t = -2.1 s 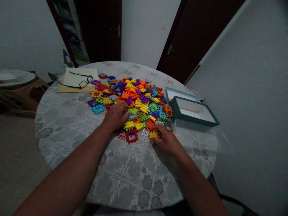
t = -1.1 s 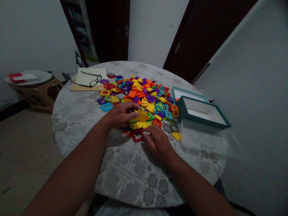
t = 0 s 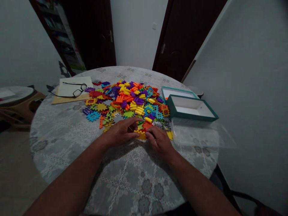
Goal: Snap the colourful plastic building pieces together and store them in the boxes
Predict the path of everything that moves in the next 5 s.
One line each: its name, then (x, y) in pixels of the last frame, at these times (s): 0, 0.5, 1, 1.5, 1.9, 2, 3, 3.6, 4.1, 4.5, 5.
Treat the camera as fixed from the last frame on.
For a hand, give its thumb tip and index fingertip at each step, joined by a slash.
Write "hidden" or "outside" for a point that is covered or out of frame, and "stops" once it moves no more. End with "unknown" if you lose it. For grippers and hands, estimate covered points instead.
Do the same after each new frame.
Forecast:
yellow toothed building piece: (141, 136) (141, 144) (143, 140) (144, 138) (143, 137) (144, 137) (144, 139) (144, 138) (144, 140) (144, 139) (145, 136)
red square frame piece: (139, 138) (140, 138) (142, 137) (145, 134) stops
orange square building piece: (148, 126) (148, 126) (148, 126) (151, 125) (148, 128) (146, 131) (150, 127) (146, 131) stops
left hand: (138, 135)/(143, 124) (135, 142)/(143, 137) (140, 141)/(137, 139) (140, 138)/(143, 137) (139, 137)/(146, 124) (140, 137)/(146, 126) (139, 136)/(145, 132) (140, 136)/(146, 122) stops
right hand: (146, 133)/(146, 137) (143, 135)/(143, 141) (151, 130)/(148, 127) (152, 127)/(149, 127) (151, 133)/(148, 130) (150, 137)/(146, 136) (153, 130)/(151, 130) (153, 130)/(152, 132) (149, 133)/(148, 135) (148, 133)/(148, 136) (144, 139)/(143, 131)

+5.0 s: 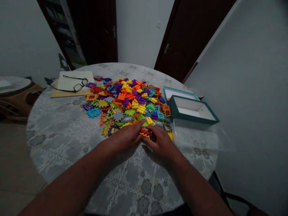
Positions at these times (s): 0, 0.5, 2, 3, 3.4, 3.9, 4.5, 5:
yellow toothed building piece: (145, 136) (147, 134) hidden hidden (197, 110) stops
red square frame piece: (145, 133) (147, 132) hidden hidden (199, 111) stops
orange square building piece: (145, 131) (146, 130) hidden hidden hidden (202, 111) stops
left hand: (141, 135)/(147, 121) (141, 134)/(150, 121) (139, 131)/(143, 128) (139, 132)/(142, 129) (139, 132)/(143, 130) (139, 131)/(143, 129) (136, 121)/(138, 119) (137, 123)/(139, 122)

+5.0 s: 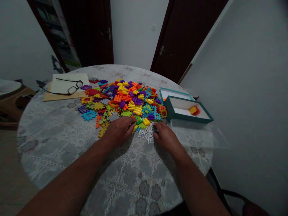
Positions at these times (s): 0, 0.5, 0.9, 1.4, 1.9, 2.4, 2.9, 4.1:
grey toothed building piece: (155, 129) (140, 133) (133, 128) (138, 136) (138, 135) (138, 137) (139, 138) (142, 142)
grey toothed building piece: hidden hidden hidden (149, 129) (140, 134) (140, 135) (141, 137) (143, 140)
small yellow gear piece: (166, 134) (166, 134) (166, 134) (166, 134) (166, 134) (166, 134) (166, 131) (156, 138)
left hand: (134, 125)/(136, 123) (138, 135)/(142, 131) (134, 129)/(135, 128) (135, 134)/(137, 136) (136, 136)/(138, 133) (137, 137)/(136, 137) (137, 139)/(137, 138) (138, 141)/(139, 142)
right hand: (154, 134)/(152, 126) (139, 136)/(139, 133) (157, 130)/(157, 128) (153, 132)/(151, 129) (143, 137)/(140, 135) (161, 145)/(159, 136) (163, 138)/(161, 132) (160, 135)/(156, 132)

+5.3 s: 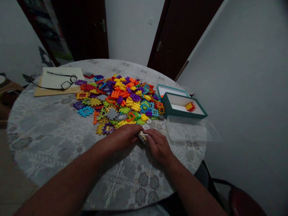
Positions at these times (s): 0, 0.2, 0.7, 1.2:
grey toothed building piece: (153, 125) (153, 125) (152, 132) (145, 132)
right hand: (148, 136)/(142, 132) (156, 132)/(152, 124) (153, 134)/(151, 127) (150, 134)/(146, 131)

